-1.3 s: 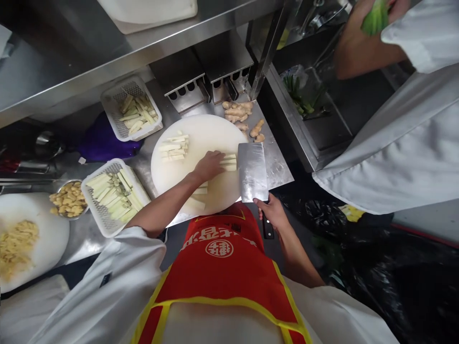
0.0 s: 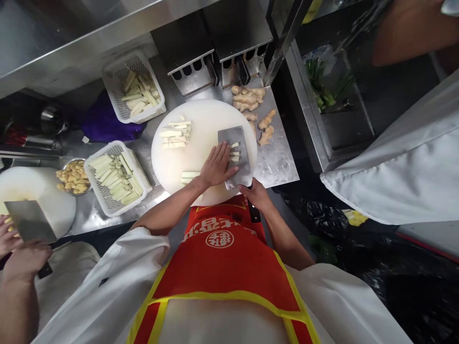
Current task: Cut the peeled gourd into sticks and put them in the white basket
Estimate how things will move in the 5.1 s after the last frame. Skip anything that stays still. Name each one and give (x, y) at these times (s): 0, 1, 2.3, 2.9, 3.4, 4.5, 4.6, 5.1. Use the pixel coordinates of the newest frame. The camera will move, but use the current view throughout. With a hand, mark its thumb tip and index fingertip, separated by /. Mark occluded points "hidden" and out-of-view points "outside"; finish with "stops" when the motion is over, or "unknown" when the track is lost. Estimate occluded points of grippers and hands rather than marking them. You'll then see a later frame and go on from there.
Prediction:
steel cleaver with black handle: (237, 162) (228, 164) (256, 186) (241, 177) (225, 178) (214, 181) stops
bunch of peeled gourd sticks: (229, 155) (225, 156) (183, 171) stops
bunch of peeled gourd sticks: (190, 178) (190, 178) (190, 178) (203, 179) (201, 181) (185, 188) stops
left hand: (236, 167)/(228, 145) (231, 169)/(221, 147) (187, 172)/(190, 155) (209, 189)/(213, 174) (211, 156)/(212, 145) (211, 170)/(207, 152) stops
right hand: (238, 187)/(244, 187) (227, 187)/(235, 187) (249, 216)/(256, 214) (240, 208)/(243, 195) (226, 212)/(228, 198) (215, 214)/(217, 201) stops

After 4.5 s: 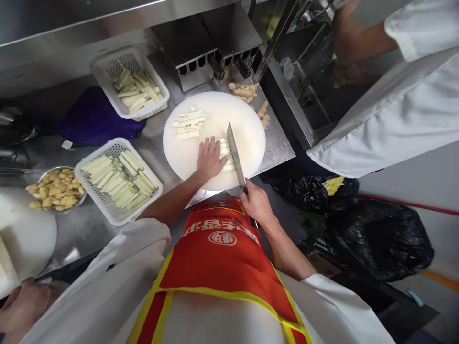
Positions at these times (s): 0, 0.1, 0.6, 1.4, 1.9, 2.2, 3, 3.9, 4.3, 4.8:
steel cleaver with black handle: (237, 161) (238, 160) (237, 161) (236, 158) (232, 151) (232, 151) (201, 144) (251, 168) (219, 162) (218, 163)
left hand: (228, 154)/(220, 139) (228, 155)/(220, 141) (230, 154)/(221, 140) (227, 153)/(223, 140) (191, 134)/(200, 128) (197, 144)/(204, 141) (224, 132)/(213, 107) (202, 131)/(204, 134) (201, 145)/(204, 145) (203, 145)/(207, 147)
right hand: (244, 191)/(241, 181) (243, 191)/(239, 181) (243, 191)/(239, 182) (242, 186)/(240, 183) (235, 184)/(236, 169) (236, 184)/(236, 173) (222, 174)/(225, 168) (262, 215)/(260, 197) (225, 204)/(227, 188) (221, 203)/(225, 187)

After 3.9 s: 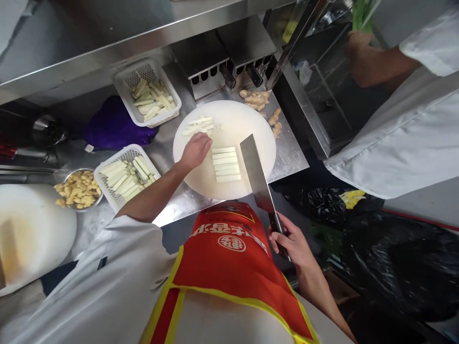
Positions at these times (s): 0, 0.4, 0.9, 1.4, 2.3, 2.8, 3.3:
steel cleaver with black handle: (259, 180) (226, 173) (224, 174) (219, 173) (220, 164) (224, 164) (250, 167)
left hand: (210, 141)/(213, 143) (209, 153)/(213, 153) (211, 153)/(216, 155) (212, 154)/(214, 155) (214, 159)/(217, 160) (224, 154)/(226, 147) (212, 141)/(211, 144)
right hand: (268, 231)/(267, 211) (229, 218)/(233, 199) (226, 216)/(231, 198) (223, 215)/(227, 198) (223, 200)/(224, 192) (224, 201)/(228, 202) (250, 215)/(253, 215)

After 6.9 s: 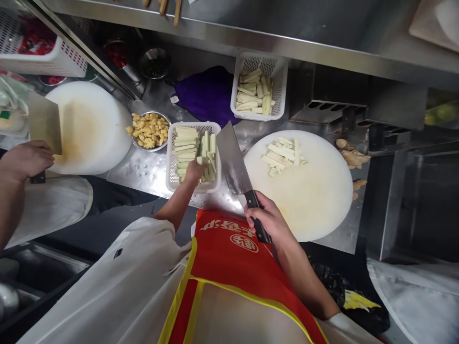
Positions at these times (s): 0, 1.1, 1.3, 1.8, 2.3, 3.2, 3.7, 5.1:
steel cleaver with black handle: (236, 166) (236, 169) (237, 169) (241, 169) (282, 176) (313, 190) (321, 186) (291, 193)
pile of gourd trimmings: (283, 156) (283, 156) (283, 156) (283, 156) (283, 156) (288, 162) (290, 159) (307, 184)
right hand: (247, 213)/(247, 203) (247, 217)/(247, 208) (248, 218)/(248, 209) (251, 219)/(250, 209) (277, 229)/(279, 222) (286, 219)/(296, 210) (302, 224)/(312, 211) (271, 211)/(268, 210)

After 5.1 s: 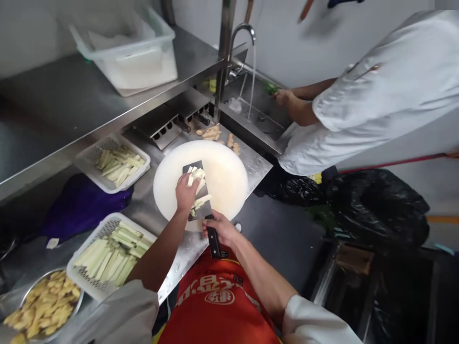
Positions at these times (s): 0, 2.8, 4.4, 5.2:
steel cleaver with black handle: (199, 196) (356, 264) (172, 196) (172, 196)
white basket of loosely piled gourd pieces: (113, 162) (113, 162) (113, 180) (154, 193)
left hand: (196, 179)/(193, 174) (281, 271)/(279, 273) (136, 211)/(134, 207) (127, 265)/(124, 258)
right hand: (200, 223)/(205, 220) (372, 272)/(348, 266) (192, 187)/(190, 177) (164, 186)/(155, 182)

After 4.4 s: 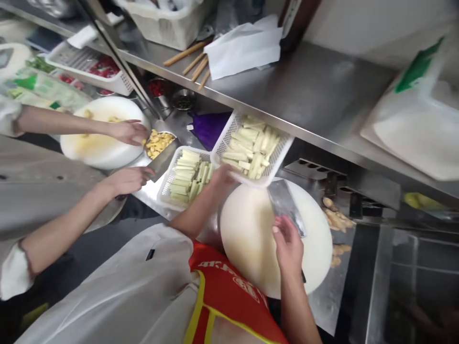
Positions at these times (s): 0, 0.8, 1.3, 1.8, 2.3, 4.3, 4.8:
white basket of loosely piled gourd pieces: (252, 146) (235, 190) (230, 210) (228, 221) (225, 226) (226, 225) hidden
left hand: (231, 174)/(233, 171) (190, 182)/(193, 177) (186, 176)/(191, 166) (176, 187)/(186, 181) (180, 201)/(186, 189) (185, 193)/(188, 188) (187, 164)/(190, 161)
right hand: (274, 227)/(280, 215) (272, 204)/(267, 187) (263, 227)/(265, 214) (256, 233)/(262, 217) (253, 237)/(259, 221) (250, 239)/(257, 222) unknown

